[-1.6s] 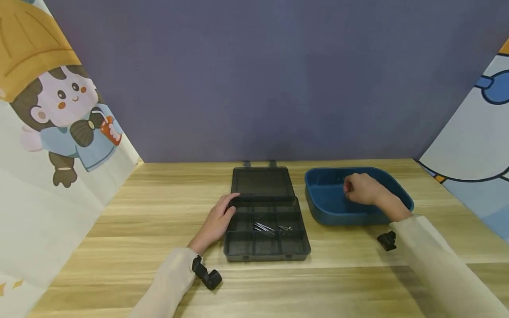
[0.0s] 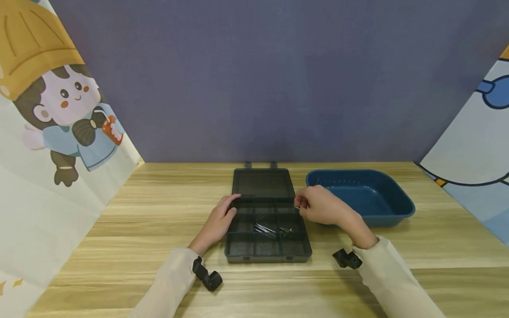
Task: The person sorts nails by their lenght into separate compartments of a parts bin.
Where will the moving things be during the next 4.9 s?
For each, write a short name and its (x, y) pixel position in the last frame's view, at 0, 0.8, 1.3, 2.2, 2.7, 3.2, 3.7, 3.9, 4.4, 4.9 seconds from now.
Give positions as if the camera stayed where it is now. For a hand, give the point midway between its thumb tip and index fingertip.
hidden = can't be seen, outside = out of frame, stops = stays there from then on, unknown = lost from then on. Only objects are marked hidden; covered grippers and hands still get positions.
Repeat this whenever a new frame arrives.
dark gray plastic parts bin with hinged lid: (266, 218) (266, 218) (266, 218) (266, 218) (264, 219) (265, 206) (266, 192) (265, 194) (267, 206) (267, 201)
short silver nail: (297, 208) (287, 222) (292, 226) (292, 226) (292, 226) (292, 226) (292, 226) (292, 226) hidden hidden
right hand: (301, 211) (290, 222) (296, 217) (298, 196) (291, 182) (294, 165) (299, 155) (302, 158) (310, 180) (302, 192)

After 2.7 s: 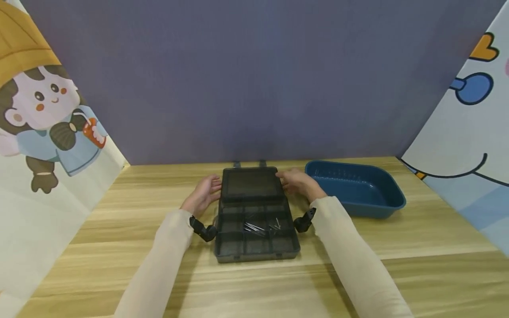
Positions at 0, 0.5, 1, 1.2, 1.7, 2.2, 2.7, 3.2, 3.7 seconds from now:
dark gray plastic parts bin with hinged lid: (254, 216) (255, 202) (254, 188) (254, 190) (256, 202) (256, 197) (255, 197) (256, 196) hidden
left hand: (219, 177) (219, 161) (212, 150) (213, 154) (214, 178) (221, 192) (228, 202) (229, 206) unknown
right hand: (280, 177) (282, 161) (286, 150) (289, 153) (298, 174) (291, 186) (287, 193) (282, 202) unknown

